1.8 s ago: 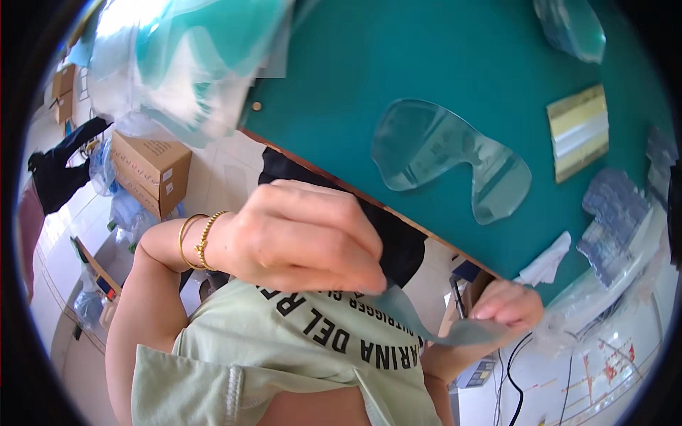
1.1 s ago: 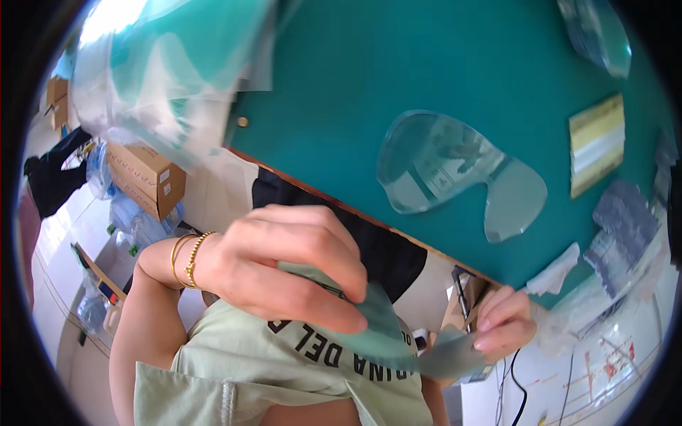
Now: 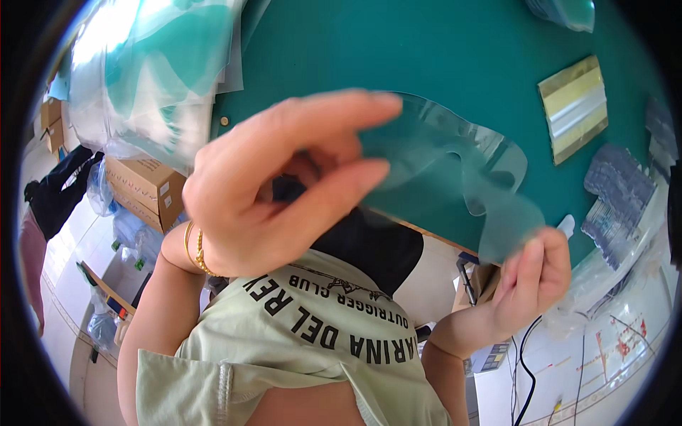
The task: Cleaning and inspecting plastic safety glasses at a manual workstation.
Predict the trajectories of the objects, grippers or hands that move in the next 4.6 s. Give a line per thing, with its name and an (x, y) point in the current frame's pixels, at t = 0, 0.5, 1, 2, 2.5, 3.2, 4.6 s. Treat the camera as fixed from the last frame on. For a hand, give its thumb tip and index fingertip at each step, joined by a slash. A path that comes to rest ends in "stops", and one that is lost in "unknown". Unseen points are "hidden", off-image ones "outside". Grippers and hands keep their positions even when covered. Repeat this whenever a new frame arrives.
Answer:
lens-shaped protective film: (453, 170) (449, 140) (457, 141) (473, 121) (472, 107) (491, 150) (399, 101)
yellow and silver squeegee card: (573, 110) (573, 110) (573, 110) (582, 89) (570, 159) (555, 176) (460, 82)
left hand: (353, 170)/(377, 109) (361, 129)/(367, 52) (364, 128)/(367, 51) (387, 98)/(399, 37) (395, 87)/(409, 26) (450, 115)/outside (355, 86)/(342, 6)
right hand: (536, 242)/(528, 241) (530, 189)/(520, 195) unknown

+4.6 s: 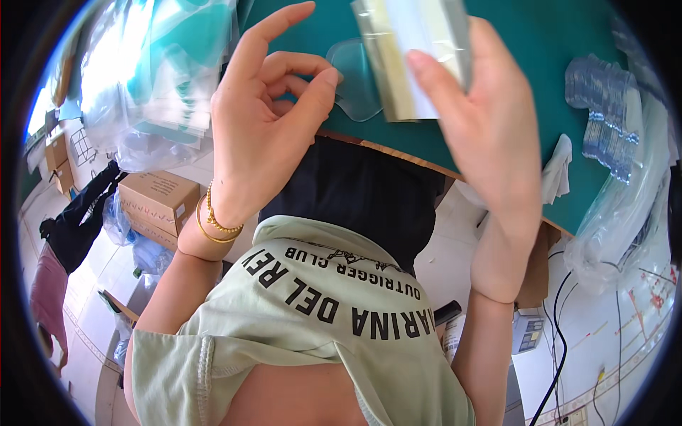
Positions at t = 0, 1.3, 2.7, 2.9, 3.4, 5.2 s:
clear safety glasses lens: (360, 77) (360, 77) hidden outside hidden hidden
lens-shaped protective film: (360, 77) (510, 57) hidden outside hidden hidden
yellow and silver squeegee card: (413, 53) (586, 120) (506, 32) stops
clear safety glasses lens: hidden hidden (613, 103) (577, 124) (357, 56) (357, 56)
white cleaning cloth: (556, 170) (556, 170) (556, 170) (556, 170) (542, 166) (477, 230)
left hand: (327, 75)/(306, 14) (381, 71)/(406, 37) unknown
right hand: (429, 46)/(446, 35) (593, 125)/(581, 111) (622, 131)/(629, 109) (593, 140)/(606, 104) (556, 162)/(567, 161) (522, 237)/(509, 225)

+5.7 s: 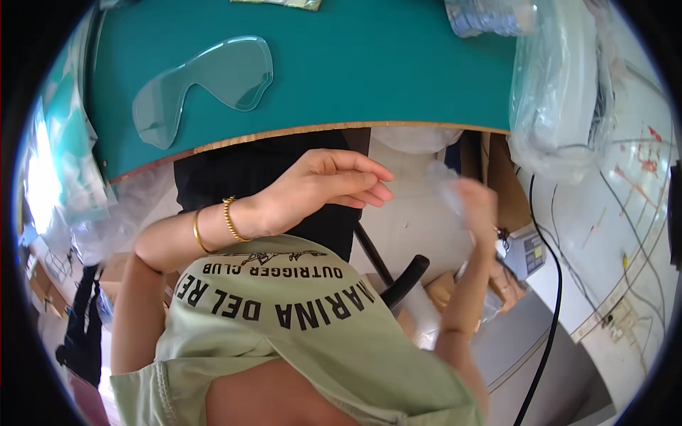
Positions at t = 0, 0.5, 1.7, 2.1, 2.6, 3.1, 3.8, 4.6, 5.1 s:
clear safety glasses lens: (199, 77) (199, 77) (199, 77) (199, 77) (186, 78) (199, 79) (174, 80) (176, 89) (146, 99)
white cleaning cloth: (448, 189) hidden (367, 180) (343, 139) (158, 104) (188, 61) (164, 109) (271, 78) (373, 62)
left hand: (375, 175)/(391, 178) (372, 171)/(384, 180) (338, 182)/(372, 170) (245, 186)/(233, 153) (180, 146)/(148, 88) (202, 153)/(166, 81) (193, 151)/(161, 83) (188, 155)/(160, 90) (179, 137)/(151, 84)
right hand: (460, 189)/(453, 184) (420, 200)/(425, 206) (424, 184)/(394, 155) (420, 70)/(363, 74) (193, 106)/(176, 101) (237, 72)/(223, 61) (195, 114)/(178, 112) (295, 91)/(294, 85) (402, 52)/(413, 43)

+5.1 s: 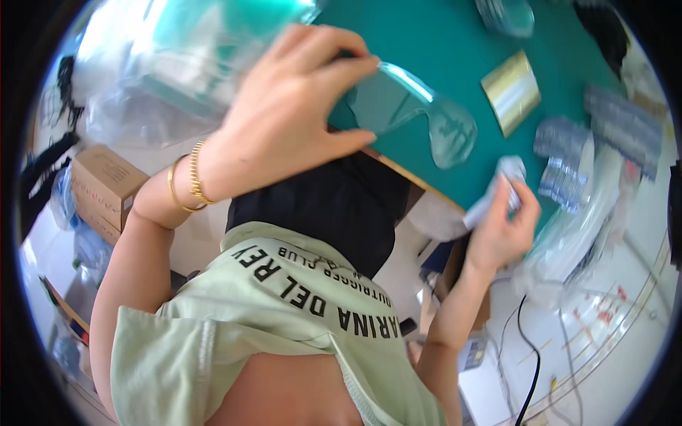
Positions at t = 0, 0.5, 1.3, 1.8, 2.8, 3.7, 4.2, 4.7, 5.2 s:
clear safety glasses lens: (421, 103) (291, 117) stops
white cleaning cloth: (501, 187) (513, 203) stops
clear plastic backing sheet: (202, 48) (202, 48) outside outside outside (167, 57) stops
lens-shaped protective film: hidden hidden hidden hidden hidden (352, 298) (355, 286) (393, 129) (387, 116)
left hand: (347, 123)/(379, 65) (170, 28)/outside unknown
right hand: (506, 183)/(516, 182) (340, 8)/outside outside unknown

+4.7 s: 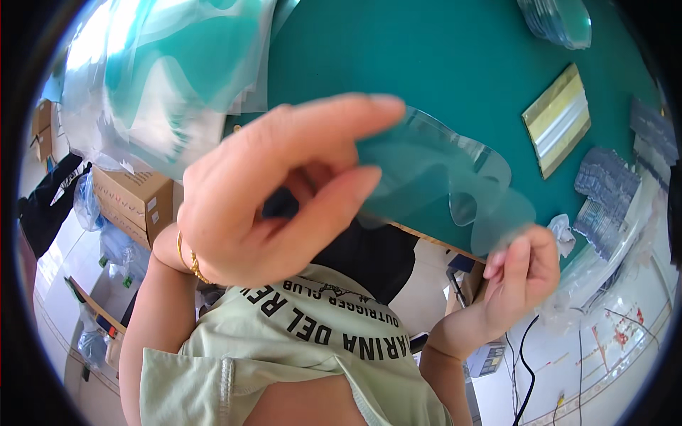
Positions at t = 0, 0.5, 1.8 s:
yellow and silver squeegee card: (557, 120) (557, 120) (571, 152)
lens-shaped protective film: (450, 178) (442, 156) (466, 167)
left hand: (339, 174)/(369, 101) (348, 138)/(361, 59) (378, 134)/(406, 67)
right hand: (516, 240)/(513, 242) (507, 208)/(502, 218) (565, 142)/(582, 153)

